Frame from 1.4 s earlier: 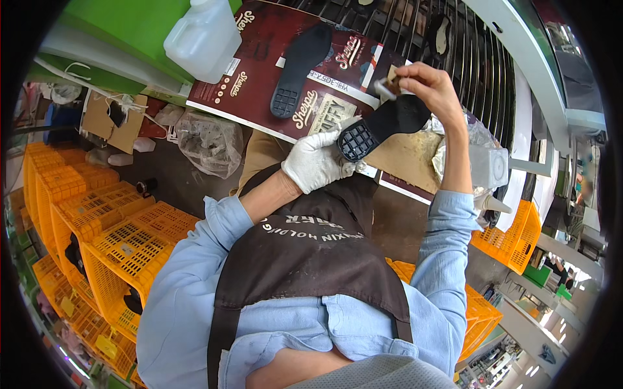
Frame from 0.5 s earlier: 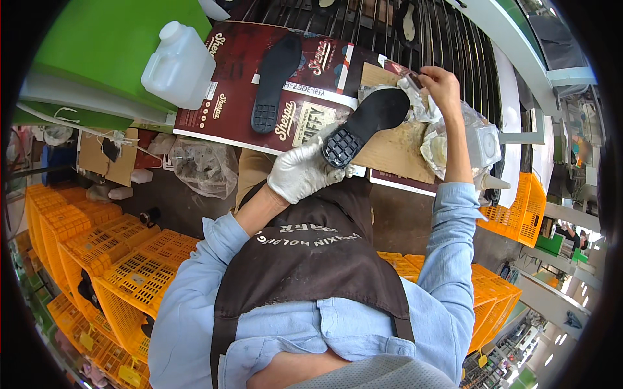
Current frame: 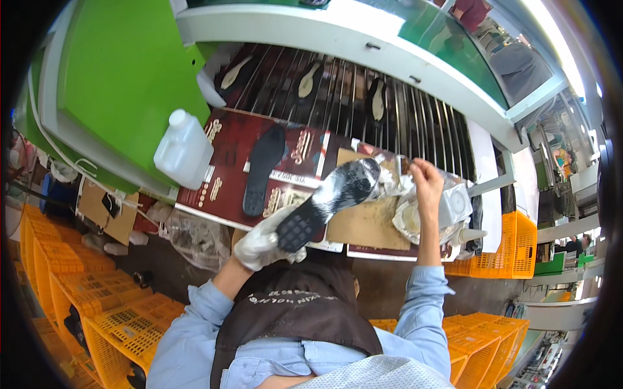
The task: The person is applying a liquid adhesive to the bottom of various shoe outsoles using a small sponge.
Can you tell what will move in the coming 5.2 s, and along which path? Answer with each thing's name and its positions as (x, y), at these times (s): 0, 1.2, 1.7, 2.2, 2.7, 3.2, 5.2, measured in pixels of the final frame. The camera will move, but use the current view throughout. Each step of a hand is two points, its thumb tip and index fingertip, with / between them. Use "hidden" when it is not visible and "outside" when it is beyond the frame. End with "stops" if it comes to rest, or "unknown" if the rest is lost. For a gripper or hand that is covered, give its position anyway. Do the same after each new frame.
small sponge applicator with metal clip: (403, 166) (389, 202) (387, 206) (380, 207) (380, 213) (380, 214) (427, 217)
left hand: (275, 230)/(301, 199) (236, 237)/(228, 235) (291, 242)/(282, 228) (226, 192)/(219, 190) (231, 223)/(225, 220) (220, 215)/(214, 216) (254, 188)/(237, 170)
right hand: (412, 167)/(414, 162) (402, 206)/(401, 199) (400, 211)/(401, 204) (393, 213)/(393, 205) (393, 216)/(394, 209) (394, 218)/(395, 211) (431, 223)/(437, 215)

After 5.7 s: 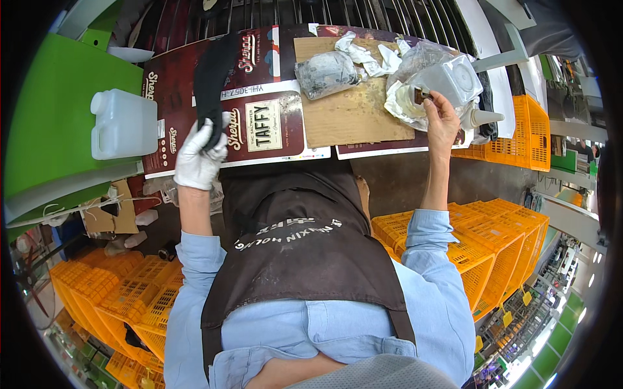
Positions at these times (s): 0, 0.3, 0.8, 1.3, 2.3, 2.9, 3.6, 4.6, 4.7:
small sponge applicator with metal clip: (417, 95) (420, 83) (339, 63) (367, 69) (351, 49) (336, 36) (317, 97) (297, 135) (294, 136)
black shoe outsole: (210, 89) (286, 93) (331, 104) (330, 105) (323, 108) (319, 109) (317, 121) (309, 126) (311, 126)
left hand: (203, 122)/(214, 110) (282, 143)/(287, 125) (333, 165)/(336, 141) (331, 166)/(334, 141) (318, 168)/(323, 141) (313, 168)/(318, 139) (311, 165)/(317, 139) (310, 169)/(314, 143) (310, 169)/(314, 143)
right hand: (425, 101)/(429, 92) (427, 91)/(428, 81) (354, 71)/(352, 59) (372, 69)/(372, 63) (366, 37)/(366, 30) (342, 28)/(340, 22) (318, 69)/(309, 64) (295, 106)/(285, 98) (293, 107)/(284, 99)

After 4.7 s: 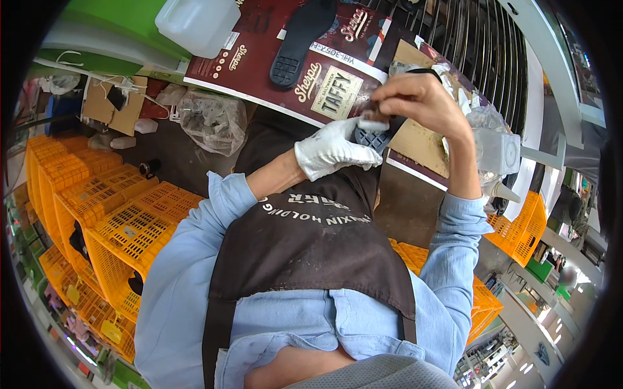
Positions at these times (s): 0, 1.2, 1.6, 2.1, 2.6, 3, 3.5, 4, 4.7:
small sponge applicator with metal clip: (374, 120) (385, 152) (377, 160) (381, 139) (383, 141) (387, 138) (442, 93) (452, 86) (437, 78)
black shoe outsole: (390, 121) (399, 102) (400, 106) (406, 105) (410, 105) (412, 104) (409, 105) (408, 105) (397, 107)
left hand: (376, 156)/(383, 136) (347, 97)/(385, 105) (346, 96)/(395, 116) (351, 94)/(402, 122) (356, 95)/(406, 123) (356, 96)/(407, 123) (371, 120)/(399, 133) (365, 118)/(392, 129) (343, 113)/(366, 112)
right hand: (389, 96)/(383, 84) (404, 155)/(405, 141) (393, 167)/(393, 157) (388, 162)/(391, 152) (391, 158)/(393, 147) (395, 158)/(398, 146) (452, 92)/(456, 86) (457, 88)/(460, 81) (448, 77)/(450, 68)

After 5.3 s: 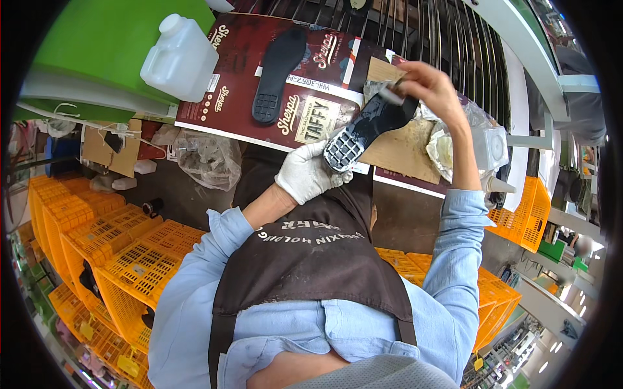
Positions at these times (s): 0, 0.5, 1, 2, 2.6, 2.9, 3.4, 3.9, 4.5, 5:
small sponge applicator with metal clip: (392, 93) (395, 74) (369, 96) (348, 124) (356, 167) (359, 159) (338, 179) (354, 154) (428, 94) (427, 82)
black shoe outsole: (370, 126) (369, 126) (366, 128) (361, 134) (371, 126) (374, 128) (379, 129) (386, 126) (383, 126) (377, 125)
left hand: (320, 141)/(342, 132) (320, 138)/(343, 130) (321, 138)/(346, 131) (319, 136)/(346, 133) (314, 127)/(359, 132) (313, 125)/(365, 133) (320, 124)/(375, 140) (326, 128)/(366, 135) (340, 141)/(362, 140) (325, 136)/(349, 127)
right hand: (407, 84)/(402, 68) (398, 77)/(395, 62) (384, 85)/(378, 69) (360, 109)/(352, 92) (373, 184)/(369, 174) (371, 182)/(371, 168) (359, 180)/(359, 169) (366, 172)/(371, 155) (436, 92)/(446, 82) (431, 78)/(437, 67)

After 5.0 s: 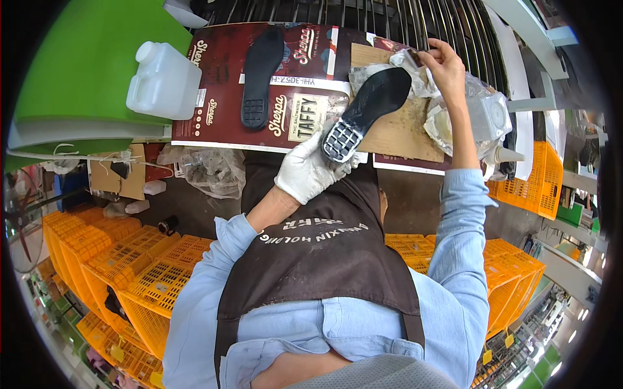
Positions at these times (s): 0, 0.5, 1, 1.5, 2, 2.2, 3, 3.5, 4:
small sponge applicator with metal clip: (413, 58) (357, 99) (403, 60) (422, 113) (412, 111) (424, 123) (417, 135) (389, 120) (451, 130)
black shoe outsole: (366, 111) (357, 116) (362, 108) (343, 105) (330, 81) (405, 50) hidden hidden hidden
left hand: (315, 132)/(338, 118) (306, 131)/(333, 120) (302, 131)/(330, 122) (276, 141)/(307, 114) (259, 138)/(286, 100) (301, 81)/(345, 45) (366, 38)/(369, 38) (262, 128)/(233, 105) (269, 116)/(250, 96)
right hand: (416, 54)/(421, 41) (372, 76)/(362, 54) (409, 67)/(412, 46) (437, 116)/(447, 99) (428, 116)/(429, 107) (438, 127)/(440, 120) (432, 139)/(432, 132) (409, 122)/(408, 116) (462, 134)/(465, 128)

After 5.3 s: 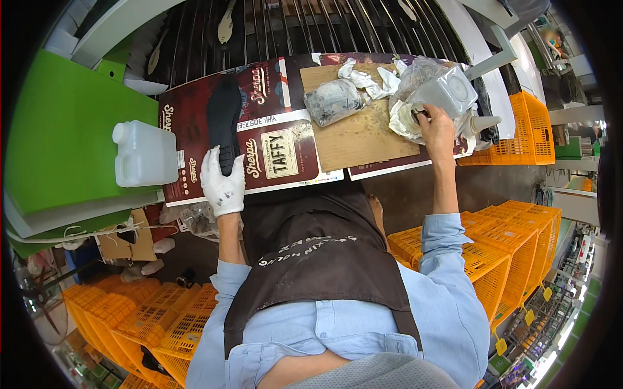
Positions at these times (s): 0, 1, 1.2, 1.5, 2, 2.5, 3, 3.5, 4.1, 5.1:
small sponge applicator with metal clip: (418, 116) (411, 95) (371, 89) (346, 127) (373, 95) (355, 94) (356, 74) (341, 68) (313, 111) (304, 111)
black shoe outsole: (224, 122) (344, 126) (346, 128) (345, 130) (342, 133) (333, 135) (327, 136) (324, 137) (320, 147) (313, 146)
left hand: (239, 158)/(217, 147) (344, 174)/(343, 161) (348, 182)/(348, 164) (348, 182)/(348, 162) (341, 182)/(341, 162) (327, 186)/(329, 161) (316, 187)/(319, 163) (311, 187)/(315, 160) stops
right hand: (422, 114)/(426, 107) (421, 100)/(419, 92) (384, 96)/(386, 84) (361, 129)/(359, 118) (379, 96)/(381, 88) (371, 79)/(371, 71) (364, 71)/(361, 63) (343, 65)/(338, 59) (318, 100)/(309, 94) (323, 108)/(315, 96)

